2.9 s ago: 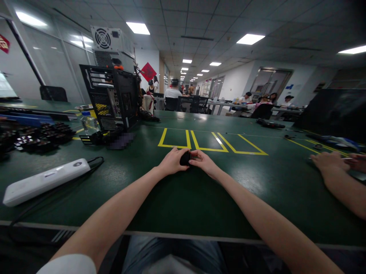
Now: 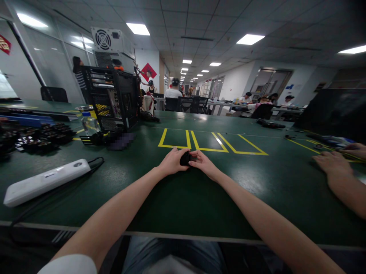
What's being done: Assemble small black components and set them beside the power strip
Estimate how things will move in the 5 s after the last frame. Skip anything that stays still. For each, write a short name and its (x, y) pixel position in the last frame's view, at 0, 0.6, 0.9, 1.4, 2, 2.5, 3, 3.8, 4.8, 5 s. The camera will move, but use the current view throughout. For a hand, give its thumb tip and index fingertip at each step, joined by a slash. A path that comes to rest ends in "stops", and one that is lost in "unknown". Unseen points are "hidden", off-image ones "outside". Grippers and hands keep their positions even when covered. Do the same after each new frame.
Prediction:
small black plastic component assembly: (185, 158) (186, 159) (186, 159) (185, 158) (185, 158) (184, 158) (185, 158) (191, 163) (149, 172) (120, 173)
left hand: (188, 167)/(190, 151) (189, 167)/(190, 151) (189, 167)/(190, 151) (188, 167)/(190, 151) (188, 167)/(190, 151) (188, 164)/(187, 152) (191, 167)/(187, 153) (193, 170)/(195, 156) (152, 177)/(157, 167) (127, 180)/(130, 162)
right hand: (191, 162)/(190, 155) (192, 160)/(191, 156) (191, 159)/(189, 153) (190, 161)/(189, 153) (191, 162)/(191, 155) (193, 168)/(192, 156) (200, 165)/(200, 155) (197, 169)/(194, 153) (192, 168)/(187, 159) (192, 168)/(187, 163)

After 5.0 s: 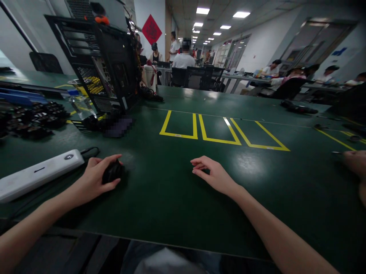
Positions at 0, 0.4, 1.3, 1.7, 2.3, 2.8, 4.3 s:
small black plastic component assembly: (113, 171) (155, 165) (192, 162) stops
left hand: (121, 179)/(125, 158) (159, 174)/(161, 155) (196, 174)/(198, 153) stops
right hand: (196, 172)/(191, 163) (192, 168)/(187, 163) (196, 164)/(197, 157) (196, 169)/(198, 158) (195, 164)/(196, 155) stops

